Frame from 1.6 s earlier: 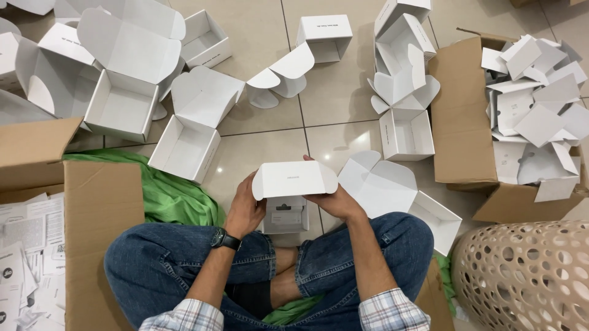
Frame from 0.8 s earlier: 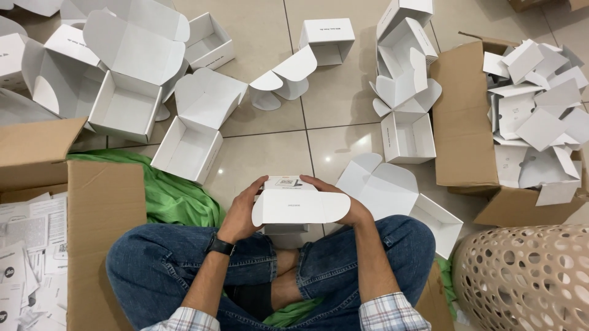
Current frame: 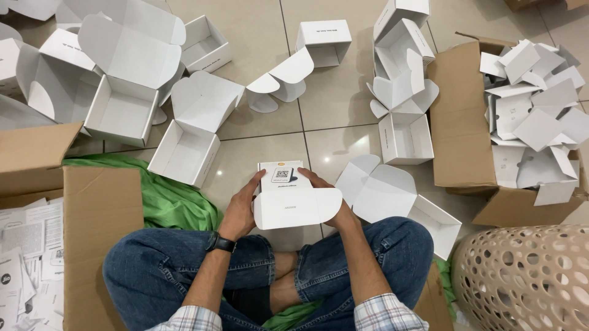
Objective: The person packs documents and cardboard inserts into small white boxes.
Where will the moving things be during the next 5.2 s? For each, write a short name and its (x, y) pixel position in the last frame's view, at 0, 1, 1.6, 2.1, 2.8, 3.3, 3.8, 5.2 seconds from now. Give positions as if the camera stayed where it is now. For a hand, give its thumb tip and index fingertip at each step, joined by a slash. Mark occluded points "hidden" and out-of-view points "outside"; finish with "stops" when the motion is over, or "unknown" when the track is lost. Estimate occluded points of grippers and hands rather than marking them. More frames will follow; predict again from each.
white box with phone and QR print: (285, 195) (282, 185) (280, 184) (282, 184) (284, 171) (281, 177) (280, 174) (281, 189)
left hand: (267, 202)/(263, 168) (262, 204)/(261, 159) (251, 220)/(258, 161) (245, 215)/(257, 167) (265, 187)/(260, 158) (258, 174)/(256, 161) (261, 174)/(254, 161) (260, 182)/(259, 158)
right hand: (305, 203)/(302, 169) (299, 217)/(304, 165) (305, 209)/(301, 164) (306, 218)/(308, 163) (300, 208)/(313, 154) (294, 213)/(308, 157) (308, 174)/(308, 157) (285, 228)/(312, 165)

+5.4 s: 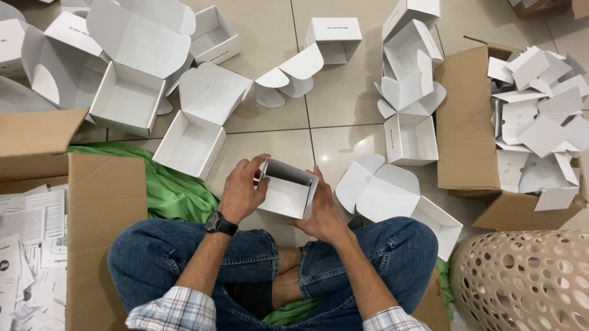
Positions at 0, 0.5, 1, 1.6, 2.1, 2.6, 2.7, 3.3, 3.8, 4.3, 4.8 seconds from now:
white box with phone and QR print: (287, 188) (286, 193) (286, 194) (287, 196) (290, 199) (291, 170) (290, 167) (289, 163) (293, 139) (301, 122) outside
white box with splayed rounded lid flaps: (320, 51) (320, 51) (320, 51) (320, 51) (320, 51) (320, 51) (320, 51) (375, 82) (374, 88) stops
left hand: (266, 181)/(268, 156) (269, 192)/(266, 167) (283, 206)/(264, 168) (278, 215)/(264, 169) (252, 199)/(265, 178) (272, 124)/(273, 113) (273, 115)/(276, 105) (332, 128)/(332, 117) (278, 148)/(254, 141) (291, 133)/(278, 147) (291, 101)/(275, 94)
right hand: (290, 226)/(314, 169) (291, 217)/(308, 174) (292, 217)/(305, 177) (316, 213)/(319, 183) (308, 182)/(302, 189) (307, 173)/(315, 166) (306, 172)/(315, 166) (304, 166)/(309, 163) (302, 154)/(312, 159) (308, 131)/(317, 150) (314, 103)/(316, 98)

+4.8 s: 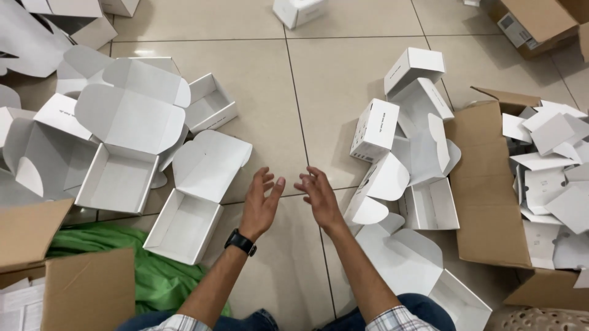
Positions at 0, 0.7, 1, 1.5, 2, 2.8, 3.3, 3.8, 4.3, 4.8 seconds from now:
open white box with rounded lid: (431, 199) (431, 199) (431, 199) (434, 196) (439, 199) (550, 290) outside (259, 262) (268, 253) (282, 254)
open white box with QR-printed lid: (421, 113) (421, 113) (421, 113) (421, 113) (421, 113) (453, 214) (421, 250) (421, 250) (396, 181) (414, 165)
left hand: (282, 181)/(265, 167) (245, 250)/(224, 234) (249, 256)/(230, 238) (256, 255)/(238, 237) (260, 257)/(244, 239) (366, 305)/(365, 283) (312, 308)/(336, 270) (240, 263)/(235, 233) (253, 245)/(247, 231) (269, 245)/(261, 237)
right hand: (308, 179)/(310, 167) (327, 254)/(338, 240) (367, 227)/(373, 217) (404, 230)/(410, 217) (432, 208)/(432, 199) (557, 247)/(548, 231) outside (322, 296)/(329, 276) (355, 236)/(370, 209) (338, 245)/(348, 240)

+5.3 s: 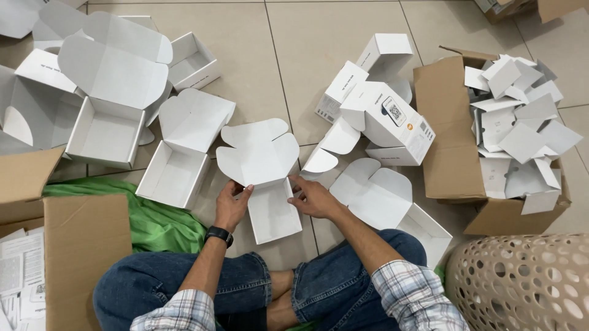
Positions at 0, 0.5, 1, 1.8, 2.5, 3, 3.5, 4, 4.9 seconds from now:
left hand: (252, 187)/(246, 183) (257, 193)/(237, 172) (260, 218)/(245, 196) outside (24, 293)/outside outside outside outside outside
right hand: (290, 200)/(291, 174) (299, 212)/(299, 189) (287, 226)/(290, 198) (138, 288)/(130, 280) outside outside outside/(43, 317) outside outside/(54, 326)

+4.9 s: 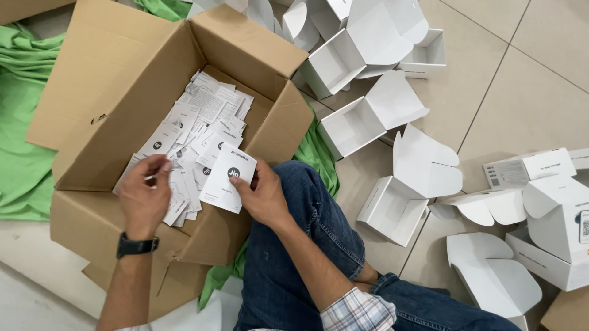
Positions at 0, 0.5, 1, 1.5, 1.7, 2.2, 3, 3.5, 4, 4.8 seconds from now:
white Jio leaflets: (228, 177) (233, 177) (231, 175) (286, 174) (338, 184) (402, 210) (395, 209) (389, 208) (385, 208) (382, 199)
small white paper slip: hidden hidden hidden (266, 151) (323, 180) (392, 206) (390, 207) (392, 201) hidden hidden
left hand: (169, 164)/(164, 156) (182, 142)/(184, 124) (175, 142)/(170, 143) (259, 163)/(256, 157) (319, 188)/(317, 182) (395, 201)/(396, 182) (391, 203)/(390, 196) (391, 199)/(390, 197) (377, 214)/(395, 204) (371, 216)/(385, 204)
right hand: (231, 178)/(237, 168) (238, 178)/(248, 153) (237, 176)/(247, 149) (286, 177)/(307, 150) (335, 185)/(343, 170) (413, 216)/(415, 210) (403, 216)/(412, 212) (409, 225)/(420, 214) stops

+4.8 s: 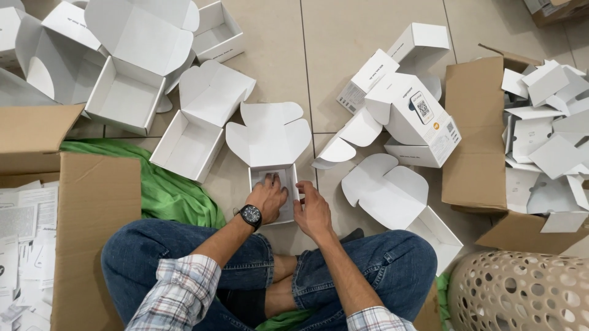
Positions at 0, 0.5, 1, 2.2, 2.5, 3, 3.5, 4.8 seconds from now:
white cardboard insert: hidden hidden hidden hidden hidden hidden outside (263, 191)
left hand: (273, 207)/(279, 189) (304, 214)/(308, 199) outside/(524, 328) outside/(519, 324) outside/(524, 330) outside (457, 325)/(455, 301) (257, 190)/(247, 179)
right hand: (296, 201)/(299, 184) (316, 198)/(322, 185) outside outside outside outside outside (285, 202)/(286, 187)

